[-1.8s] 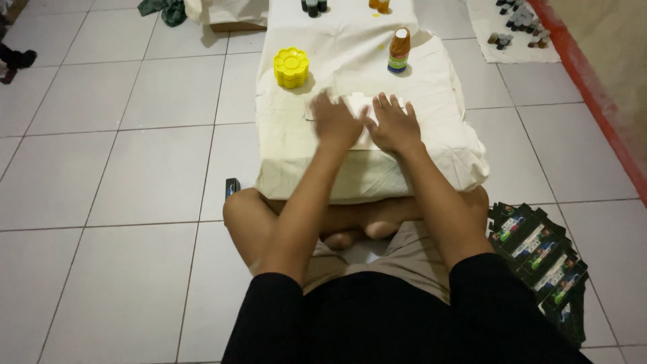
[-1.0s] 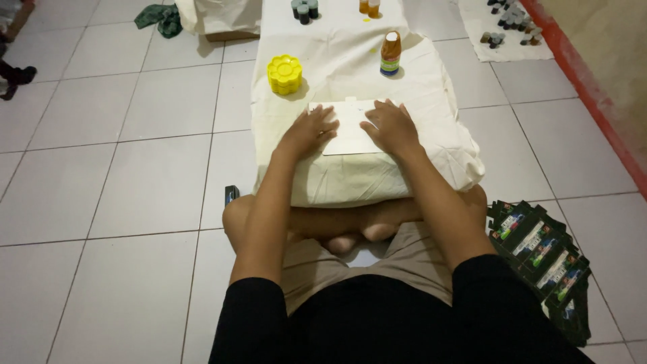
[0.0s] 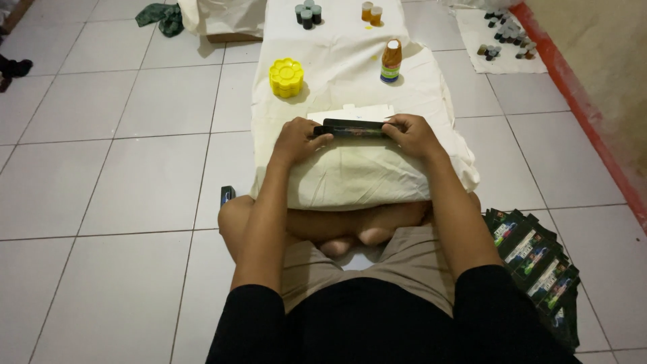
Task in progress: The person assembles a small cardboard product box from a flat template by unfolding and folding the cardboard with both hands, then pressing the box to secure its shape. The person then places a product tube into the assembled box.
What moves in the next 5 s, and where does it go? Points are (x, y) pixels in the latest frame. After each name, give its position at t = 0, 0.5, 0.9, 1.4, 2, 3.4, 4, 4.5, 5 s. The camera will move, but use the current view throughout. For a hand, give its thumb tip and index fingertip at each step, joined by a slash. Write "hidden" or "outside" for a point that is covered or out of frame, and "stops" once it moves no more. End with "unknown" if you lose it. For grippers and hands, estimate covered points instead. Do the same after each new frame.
black and white cardboard box template: (354, 122) (351, 121) (352, 121) (350, 127) (347, 126) (350, 123) (346, 122) (341, 123) (341, 126)
left hand: (332, 137)/(322, 143) (326, 129)/(312, 110) (327, 129)/(323, 115) (330, 136)/(322, 137) (330, 138)/(320, 137) (333, 141)/(329, 138) (341, 142)/(333, 135) (336, 133)/(331, 138) (343, 130)/(334, 130)
right hand: (382, 129)/(382, 130) (381, 109)/(389, 112) (370, 131)/(379, 111) (364, 138)/(377, 135) (361, 137)/(376, 130) (348, 145)/(348, 142) (349, 143)/(358, 131) (343, 150)/(353, 117) (341, 147)/(350, 121)

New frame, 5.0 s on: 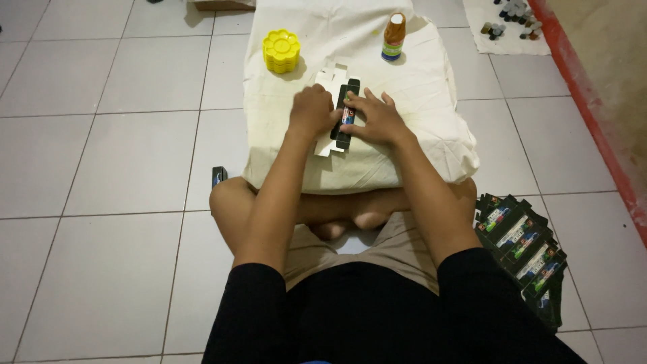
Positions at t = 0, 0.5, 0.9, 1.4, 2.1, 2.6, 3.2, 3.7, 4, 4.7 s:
right hand: (337, 130)/(346, 102) (338, 132)/(347, 98) (346, 119)/(347, 99) (341, 128)/(346, 101) (348, 124)/(350, 120) (347, 123)/(346, 120) (347, 125)/(346, 119) (340, 132)/(350, 101) (345, 133)/(348, 103) (343, 131)/(349, 95)

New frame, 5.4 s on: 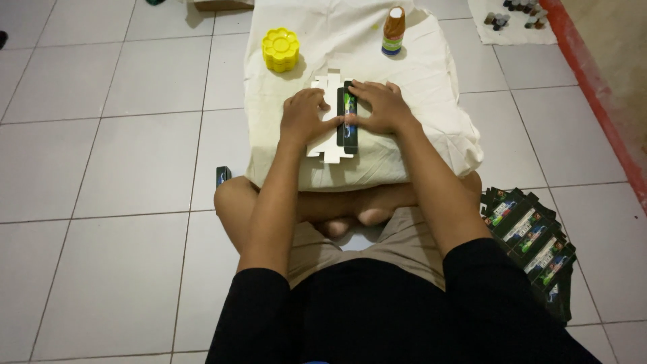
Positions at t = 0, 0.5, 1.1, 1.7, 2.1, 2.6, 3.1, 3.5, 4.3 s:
black and white cardboard box template: (334, 114) (335, 116) (334, 119) (335, 124) (337, 128) (335, 130) (335, 130) (334, 131) (336, 124)
right hand: (340, 118)/(348, 89) (346, 110)/(348, 91) (345, 114)/(350, 89) (347, 111)/(350, 91) (346, 110)/(350, 92) (347, 108)/(351, 91) (344, 112)/(351, 92) (351, 105)/(351, 91) (349, 118)/(351, 89)

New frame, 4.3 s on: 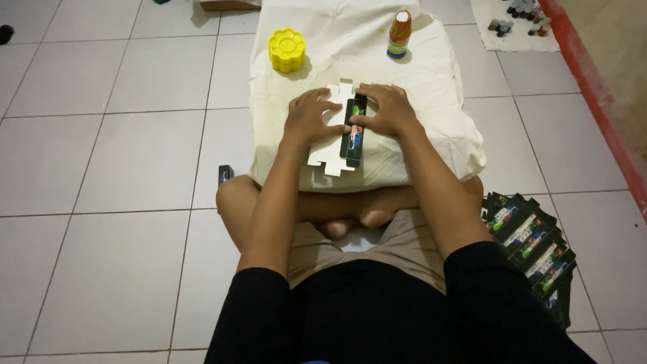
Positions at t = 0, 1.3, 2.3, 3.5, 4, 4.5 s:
black and white cardboard box template: (340, 125) (342, 113) (340, 106) stops
right hand: (353, 120)/(355, 91) (349, 123)/(352, 92) (350, 120)/(355, 93) (350, 137)/(353, 96) (347, 130)/(352, 98) (350, 142)/(351, 96)

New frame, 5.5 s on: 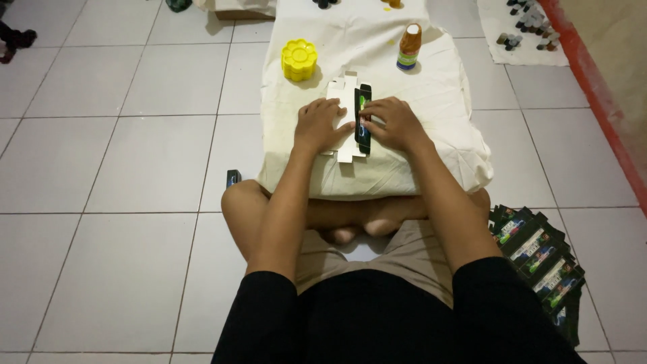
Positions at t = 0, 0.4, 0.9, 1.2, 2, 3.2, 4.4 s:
black and white cardboard box template: (348, 116) (348, 117) (349, 116) (350, 116) (347, 121) (347, 130) (346, 132)
left hand: (356, 123)/(344, 112) (358, 125)/(344, 112) (360, 145)/(345, 112) (362, 146)/(346, 112) stops
right hand: (363, 122)/(361, 116) (366, 126)/(359, 116) (354, 135)/(363, 121) (355, 134)/(365, 117) (352, 132)/(358, 107) (352, 129)/(358, 104) (354, 113)/(360, 115)

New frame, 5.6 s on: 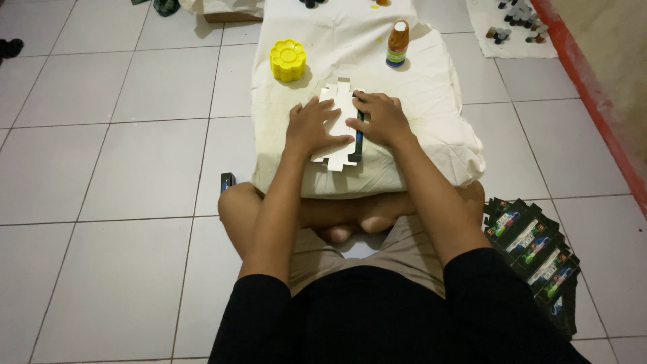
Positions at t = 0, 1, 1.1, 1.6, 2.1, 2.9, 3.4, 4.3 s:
left hand: (353, 139)/(340, 113) (354, 146)/(336, 108) (354, 147)/(336, 108) (354, 146)/(337, 108) (354, 147)/(337, 108) (356, 145)/(337, 109) (352, 134)/(336, 109) (351, 122)/(336, 109)
right hand: (345, 120)/(351, 101) (342, 135)/(346, 108) (341, 138)/(346, 108) (344, 139)/(345, 108) (344, 138)/(345, 107) (346, 127)/(347, 109) (346, 154)/(346, 109) (343, 141)/(348, 109)

